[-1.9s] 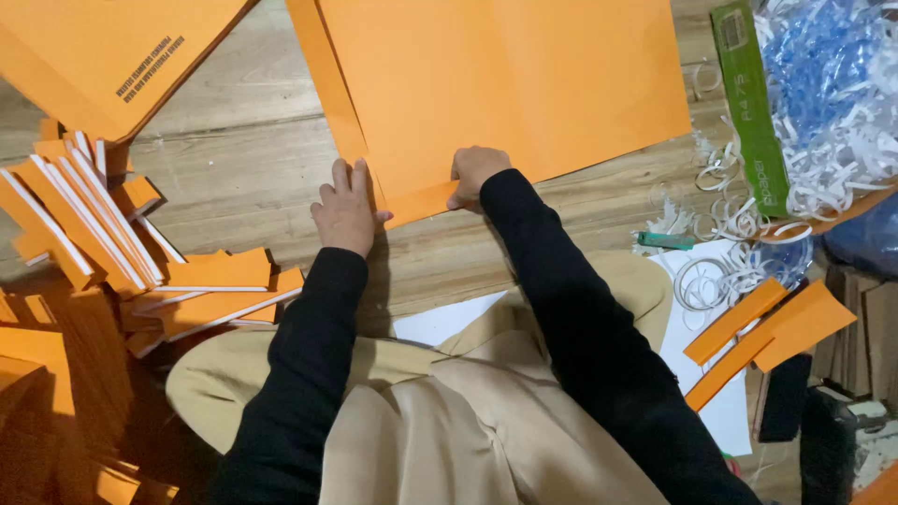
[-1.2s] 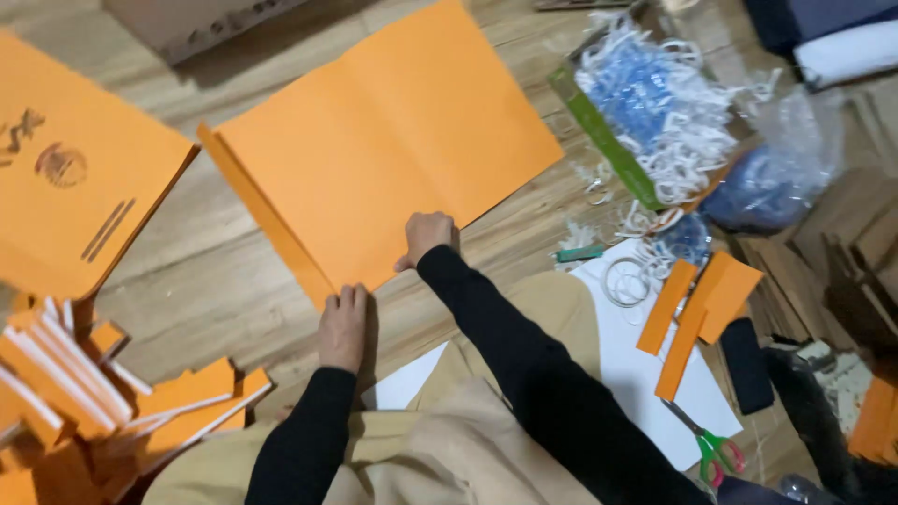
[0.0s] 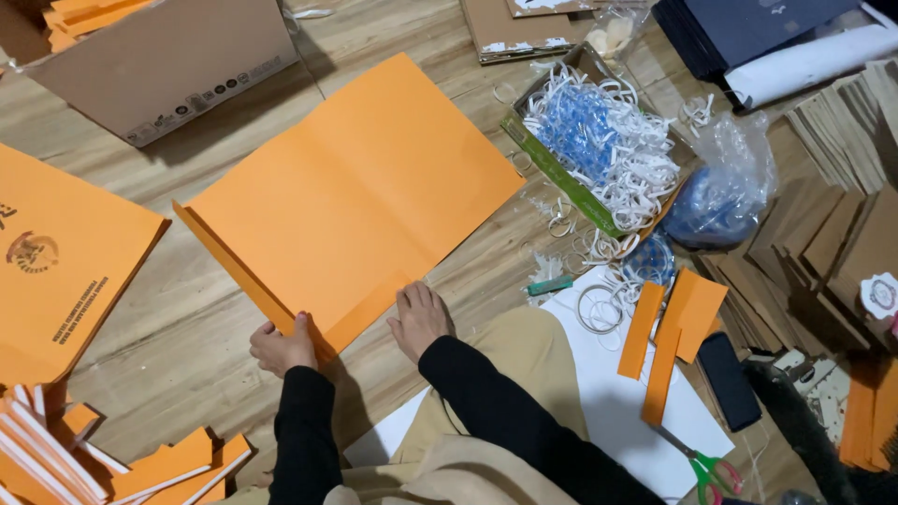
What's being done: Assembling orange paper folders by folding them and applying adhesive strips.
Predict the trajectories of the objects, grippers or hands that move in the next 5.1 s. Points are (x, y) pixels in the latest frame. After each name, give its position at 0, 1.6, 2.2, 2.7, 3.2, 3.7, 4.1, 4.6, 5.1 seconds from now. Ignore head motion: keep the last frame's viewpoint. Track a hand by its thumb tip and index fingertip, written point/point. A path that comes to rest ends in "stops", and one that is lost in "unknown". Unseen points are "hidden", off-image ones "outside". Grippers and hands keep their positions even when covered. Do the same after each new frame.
orange paper folder: (351, 201) (359, 173) (227, 304) (233, 294) stops
orange adhesive paper strip: hidden (49, 439) (151, 383) (353, 346) (353, 379) (356, 380) (354, 391) (337, 395) (329, 389)
left hand: (303, 317)/(271, 328) (94, 427)/(83, 428) (165, 369)/(157, 374) (343, 371)/(324, 355) (319, 416)/(312, 403) (337, 412)/(343, 392) (335, 407)/(336, 392) (330, 406)/(325, 395) (328, 405)/(325, 394)
right hand: (388, 320)/(398, 294) (476, 109)/(465, 108) (375, 263)/(383, 232) (383, 329)/(379, 319) (399, 326)/(394, 316) (324, 424)/(325, 418) (325, 420)/(323, 413) (325, 409)/(323, 405) (325, 410)/(323, 402)

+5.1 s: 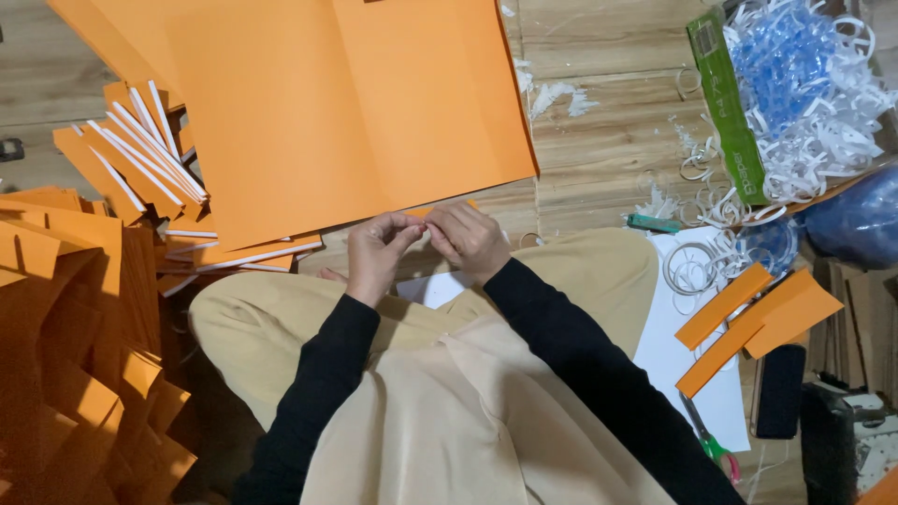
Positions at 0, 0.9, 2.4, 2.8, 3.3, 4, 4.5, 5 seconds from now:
orange adhesive paper strip: (432, 213) (441, 211) (475, 186) (475, 184) (474, 183) (457, 189) stops
left hand: (422, 229)/(424, 218) (388, 207)/(390, 205) (504, 174)/(493, 178) (494, 175)/(488, 173) (497, 176)/(491, 173) (494, 175)/(488, 172) (465, 181)/(458, 169) (436, 194)/(420, 181)
right hand: (426, 227)/(425, 221) (473, 218)/(475, 208) (522, 160)/(526, 134) (523, 155)/(526, 129) (521, 156)/(527, 129) (513, 169)/(527, 125) (505, 175)/(520, 129) (504, 178)/(520, 132)

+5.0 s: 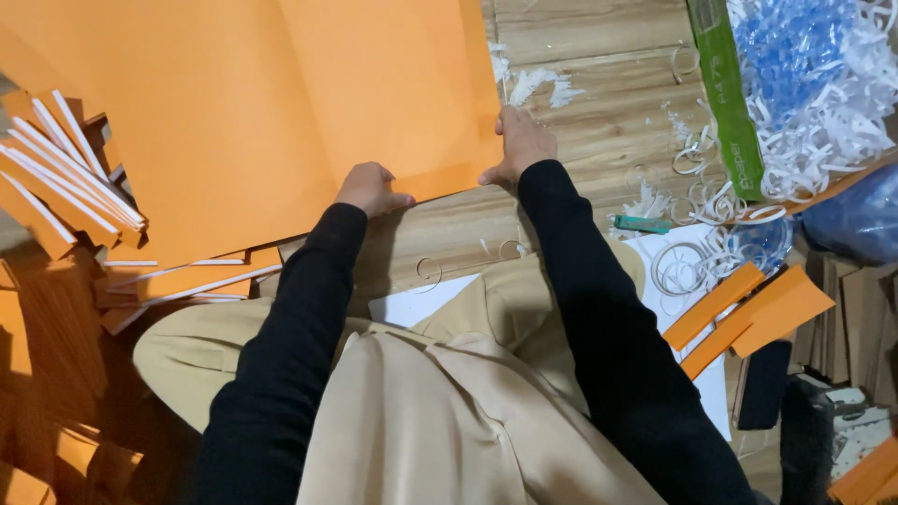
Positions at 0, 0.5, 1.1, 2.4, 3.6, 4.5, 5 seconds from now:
orange paper folder: (306, 101) (306, 101) (306, 101) (306, 101) (290, 100) (364, 85) outside
small green cutter: (641, 223) (641, 223) (641, 223) (490, 181) (582, 227) stops
left hand: (410, 202)/(392, 185) (410, 202)/(396, 182) (408, 203)/(378, 184) (383, 206)/(377, 192) (304, 199)/(270, 198) (329, 151)/(317, 155) outside
right hand: (483, 184)/(499, 132) (481, 186)/(497, 135) (489, 186)/(508, 136) (485, 195)/(495, 188) (477, 181)/(466, 144) (486, 139)/(492, 96) (378, 132)/(403, 162)

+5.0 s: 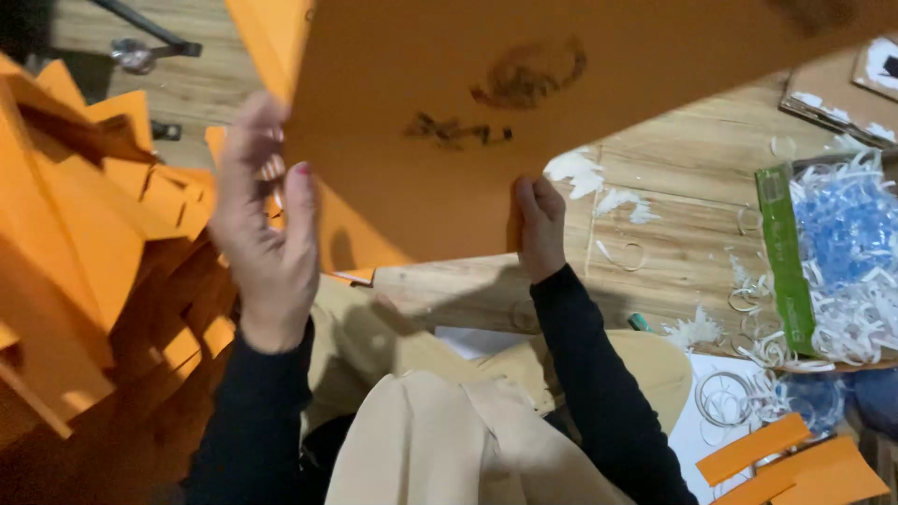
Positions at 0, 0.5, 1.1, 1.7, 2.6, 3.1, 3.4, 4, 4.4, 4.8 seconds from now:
orange paper folder: (512, 98) outside hidden hidden hidden hidden hidden hidden hidden hidden
orange paper folder: (269, 35) (269, 35) (344, 51) (378, 53) (557, 142) (542, 169) stops
orange adhesive paper strip: hidden hidden hidden hidden hidden (367, 209) (481, 240) (482, 270) (477, 275) (481, 268)
left hand: (291, 161)/(263, 105) (306, 336)/(317, 336) (402, 225)/(391, 200) (356, 181)/(361, 188) (394, 193)/(390, 184) (390, 207)/(390, 213) (466, 245)/(453, 200) (449, 272)/(447, 267) (457, 277)/(459, 273) (460, 273)/(462, 270)
right hand: (520, 178)/(530, 203) outside (389, 77)/(432, 51) (461, 60)/(461, 62) (729, 169)/(767, 148) (487, 239)/(485, 235) (516, 242)/(513, 244) (494, 276)/(496, 268) (462, 287)/(464, 285) (465, 283)/(469, 279)

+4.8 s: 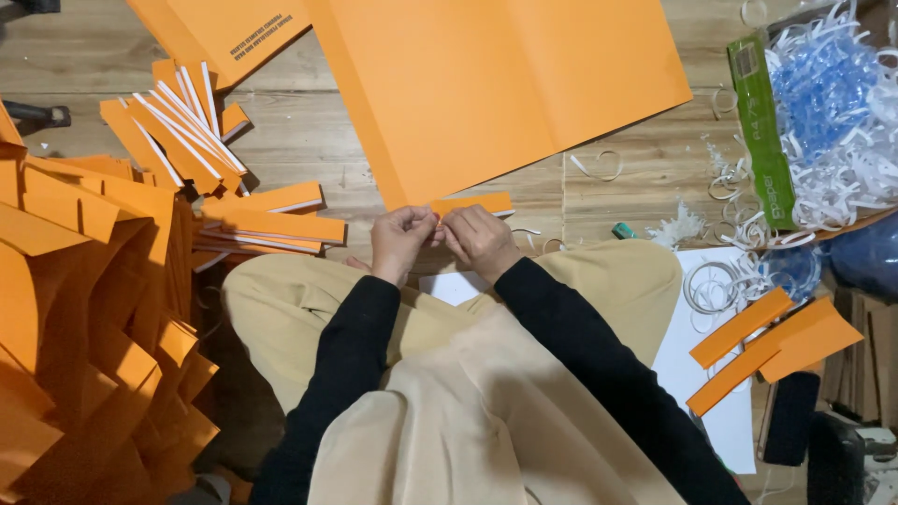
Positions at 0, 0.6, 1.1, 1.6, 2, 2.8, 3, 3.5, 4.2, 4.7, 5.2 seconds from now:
orange adhesive paper strip: (456, 208) (446, 183) (453, 229) (474, 260) (474, 286) (467, 251) (454, 254) (449, 261) (457, 253) (471, 225) (457, 173)
left hand: (434, 217)/(435, 214) (388, 204)/(388, 203) (425, 232)/(427, 231) (478, 277)/(466, 266) (458, 291)/(445, 290) (452, 259)/(450, 253) (440, 251)/(435, 215) (440, 261)/(430, 205) (443, 259)/(439, 210) (458, 220)/(463, 170) (432, 199)/(427, 197)
right hand: (441, 227)/(444, 222) (633, 178)/(634, 173) (470, 241)/(477, 235) (477, 268)/(489, 260) (485, 291)/(498, 282) (477, 255)/(482, 246) (452, 261)/(455, 256) (452, 253)/(452, 251) (469, 242)/(469, 240) (459, 234)/(472, 215) (512, 158)/(508, 174)

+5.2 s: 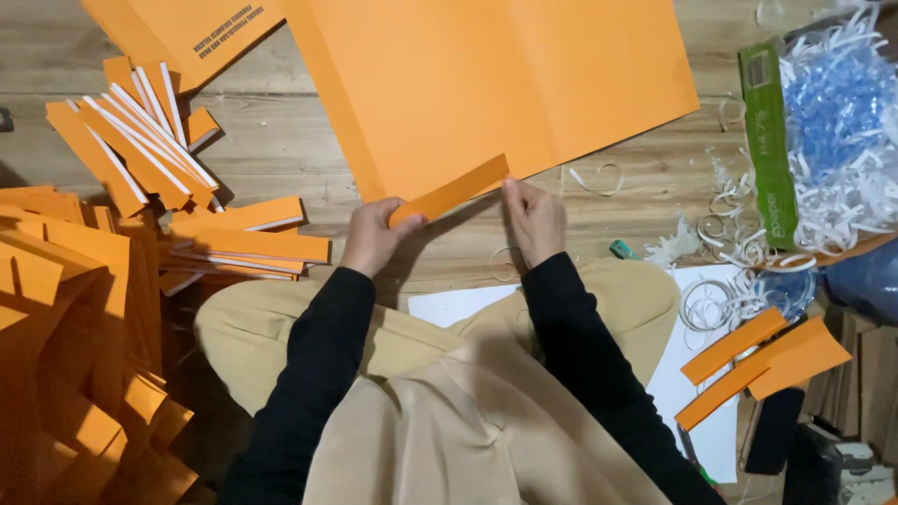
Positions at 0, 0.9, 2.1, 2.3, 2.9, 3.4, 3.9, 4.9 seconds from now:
orange adhesive paper strip: (449, 192) (468, 180) (469, 236) (467, 233) (468, 200) (472, 203) (475, 204) (483, 199)
left hand: (421, 219)/(416, 216) (370, 156)/(368, 139) (400, 81)/(378, 34) (385, 24)/outside (437, 196)/(399, 157) (432, 197)/(412, 182) (434, 204)/(413, 180) (442, 216)/(416, 155)
right hand: (508, 179)/(503, 193) (474, 181)/(475, 178) (450, 241)/(425, 200) (450, 239)/(425, 199) (470, 205)/(467, 199) (475, 208)/(477, 199) (479, 208)/(477, 199) (475, 212)/(485, 200)

